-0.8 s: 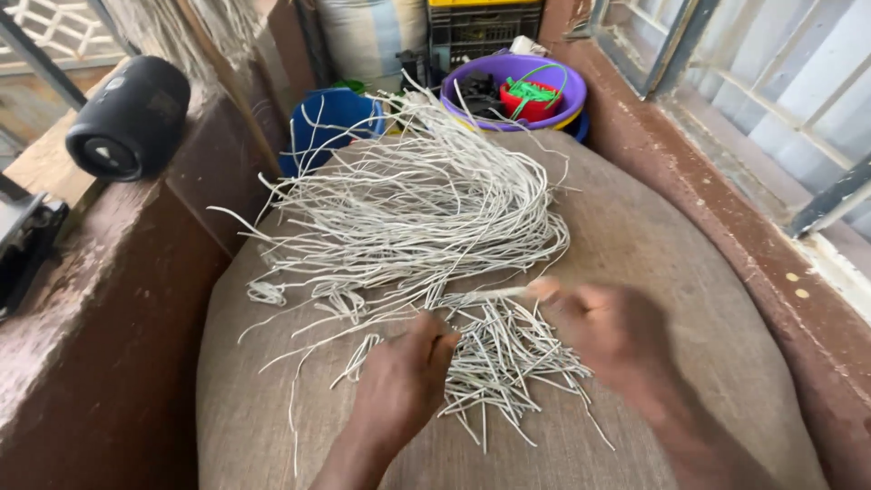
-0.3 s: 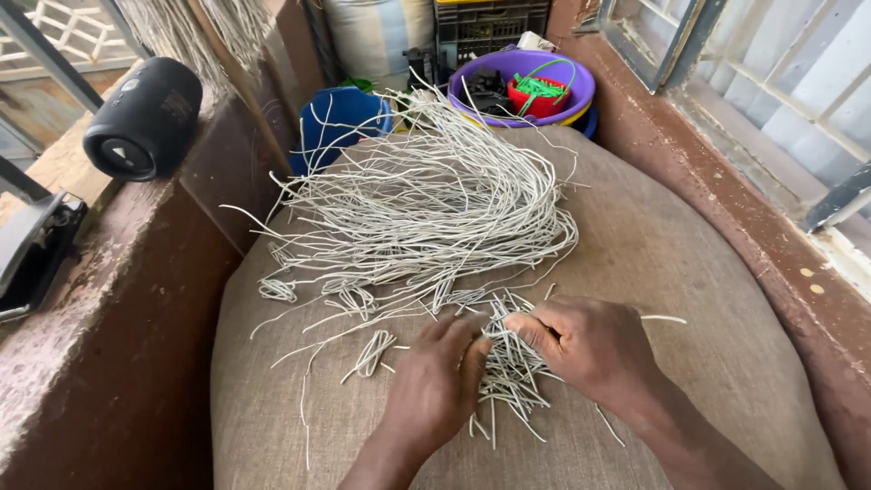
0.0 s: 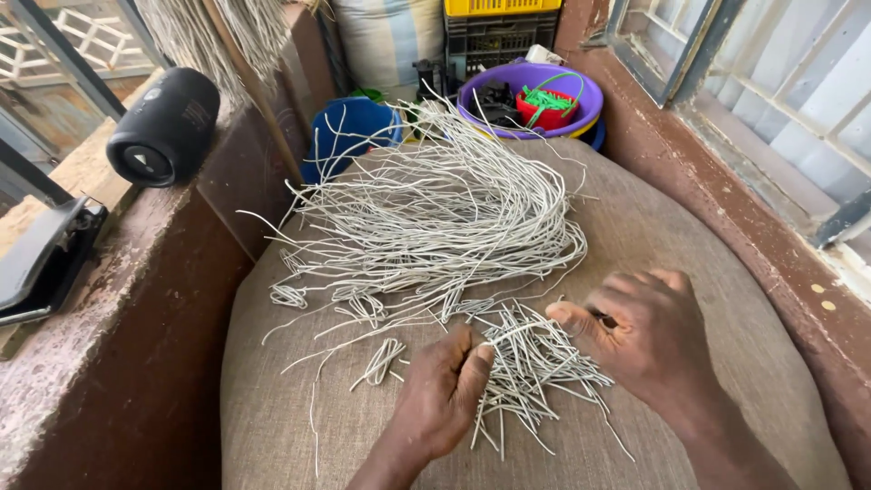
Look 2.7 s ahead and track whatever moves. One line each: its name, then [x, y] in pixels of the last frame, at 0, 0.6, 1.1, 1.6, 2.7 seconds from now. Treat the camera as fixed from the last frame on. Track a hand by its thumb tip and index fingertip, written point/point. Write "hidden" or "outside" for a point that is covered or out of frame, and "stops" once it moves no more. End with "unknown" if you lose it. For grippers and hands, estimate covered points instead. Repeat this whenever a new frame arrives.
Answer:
white cord strand: [521, 328] [488, 327] [505, 343] [504, 328] [468, 324]
left hand: [487, 348]/[481, 377] [454, 332]/[461, 364] [482, 352]/[491, 375] [468, 328]/[483, 363] [452, 340]/[476, 371]
right hand: [555, 319]/[594, 328] [515, 321]/[550, 364] [528, 332]/[560, 370] [536, 326]/[598, 344] [516, 347]/[540, 404]

